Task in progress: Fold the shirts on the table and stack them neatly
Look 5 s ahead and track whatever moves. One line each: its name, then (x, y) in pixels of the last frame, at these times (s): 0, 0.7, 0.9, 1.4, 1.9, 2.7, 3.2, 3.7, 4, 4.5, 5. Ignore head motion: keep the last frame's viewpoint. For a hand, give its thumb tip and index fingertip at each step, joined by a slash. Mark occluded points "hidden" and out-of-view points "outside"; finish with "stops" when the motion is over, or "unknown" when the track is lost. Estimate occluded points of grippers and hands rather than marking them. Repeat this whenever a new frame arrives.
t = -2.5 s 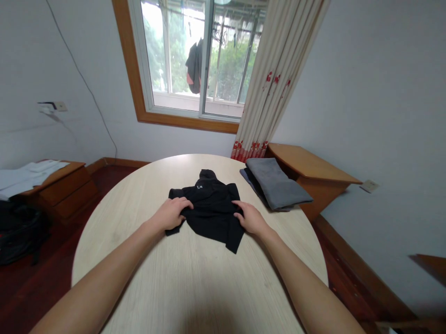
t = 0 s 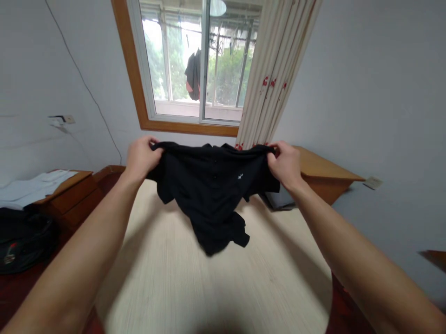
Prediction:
black polo shirt: (211, 193) (211, 204) (211, 203) (207, 203) (212, 204) (209, 247) (216, 261) (217, 276) (220, 272) (222, 269) (219, 266)
left hand: (163, 148)/(158, 145) (207, 228)/(209, 225) (191, 204)/(194, 206) (194, 206)/(192, 198) (202, 216)/(202, 220) (151, 305)/(161, 264) outside/(115, 328) outside (153, 287)/(145, 286) (144, 252)/(136, 250) (137, 253)/(142, 229)
right hand: (269, 155)/(265, 148) (228, 216)/(225, 214) (236, 210)/(235, 212) (223, 228)/(222, 217) (237, 208)/(236, 208) (254, 247)/(253, 235) (318, 284)/(311, 279) outside/(280, 304) outside outside outside

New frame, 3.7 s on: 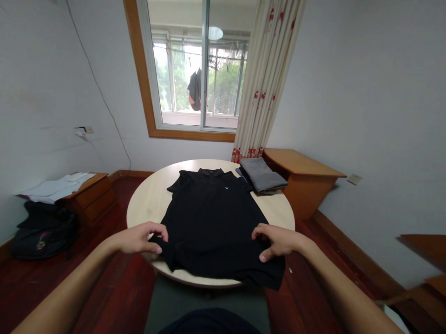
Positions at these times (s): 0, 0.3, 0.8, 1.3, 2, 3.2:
black polo shirt: (212, 219) (213, 215) (214, 213) (213, 214) (212, 224) (201, 210)
left hand: (164, 251)/(166, 244) (176, 215)/(169, 221) (170, 198)/(163, 202) (165, 201)/(165, 194) (141, 233)/(145, 230) (185, 184)/(179, 178)
right hand: (263, 262)/(253, 242) (239, 301)/(235, 268) (236, 276)/(236, 263) (268, 280)/(246, 270) (290, 233)/(268, 228) (217, 180)/(223, 176)

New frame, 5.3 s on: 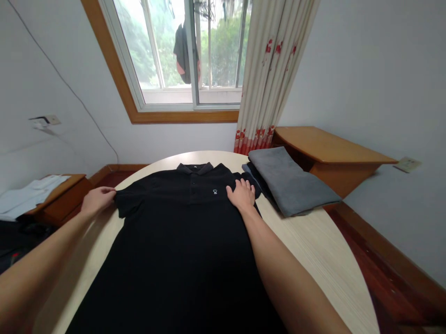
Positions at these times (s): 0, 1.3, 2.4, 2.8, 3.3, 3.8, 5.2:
black polo shirt: (187, 238) (182, 247) (184, 232) (187, 241) (187, 241) (187, 241) (191, 239)
left hand: (115, 189)/(115, 188) (143, 189)/(136, 182) (144, 181)/(137, 177) (187, 195)/(187, 184) (155, 206)/(151, 193) (157, 224)/(153, 206) (180, 184)/(176, 177)
right hand: (229, 186)/(236, 180) (228, 188)/(249, 185) (219, 171)/(229, 167) (189, 180)/(195, 171) (220, 187)/(225, 179) (223, 201)/(225, 193) (239, 179)/(245, 173)

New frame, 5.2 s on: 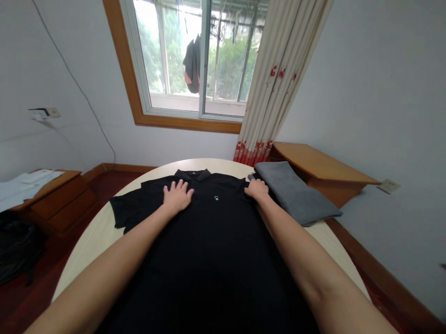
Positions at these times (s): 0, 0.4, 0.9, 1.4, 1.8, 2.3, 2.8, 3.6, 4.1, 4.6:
black polo shirt: (194, 247) (199, 247) (199, 250) (199, 249) (196, 240) (197, 232) (198, 233) (198, 238) (197, 250) (196, 251)
left hand: (192, 189)/(187, 183) (209, 209)/(206, 200) (209, 210)/(206, 200) (208, 208)/(206, 200) (220, 177)/(217, 172) (227, 172)/(227, 172) (241, 183)/(240, 180) (238, 181)/(232, 174) (139, 192)/(127, 187) unknown
right hand: (246, 189)/(252, 183) (251, 185)/(252, 182) (228, 186)/(229, 188) (243, 203)/(238, 199) (252, 208)/(245, 202) (254, 204)/(250, 203) (244, 208)/(239, 201) (238, 216)/(233, 202) stops

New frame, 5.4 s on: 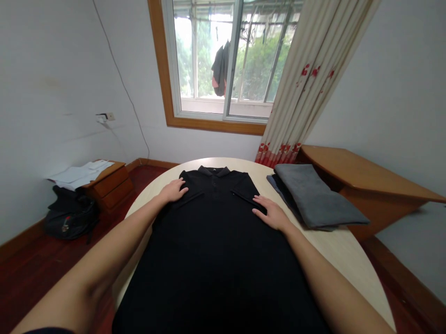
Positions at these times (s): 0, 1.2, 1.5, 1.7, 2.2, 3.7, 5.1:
black polo shirt: (211, 237) (212, 233) (210, 232) (212, 231) (215, 225) (224, 223) (235, 231)
left hand: (187, 188)/(186, 183) (197, 188)/(191, 182) (198, 188)/(192, 181) (198, 188)/(192, 181) (203, 186)/(197, 179) (197, 211)/(193, 199) (201, 254)/(210, 232)
right hand: (253, 210)/(251, 200) (252, 209)/(251, 200) (249, 190)/(248, 191) (248, 184)/(246, 182) (253, 180)/(251, 177) (255, 221)/(258, 209) (242, 226)/(242, 221)

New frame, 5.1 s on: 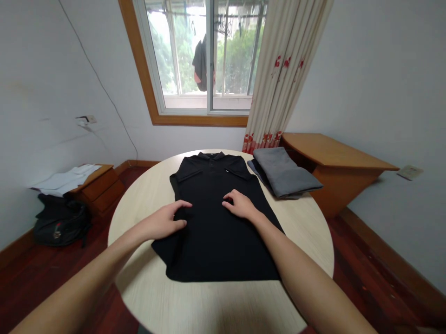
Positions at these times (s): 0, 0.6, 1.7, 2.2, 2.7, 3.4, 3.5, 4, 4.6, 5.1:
black polo shirt: (215, 206) (221, 206) (223, 206) (220, 207) (222, 201) (222, 206) (222, 206) (222, 206) (223, 197) (218, 192)
left hand: (184, 225)/(193, 209) (187, 172)/(181, 182) (204, 162)/(202, 160) (207, 164)/(203, 159) (202, 157)/(198, 155) (207, 199)/(206, 189) (207, 199)/(207, 190) (196, 191)/(196, 188) (191, 190)/(197, 190) (187, 187)/(189, 183)
right hand: (223, 203)/(224, 201) (203, 225)/(199, 216) (207, 252)/(200, 255) unknown

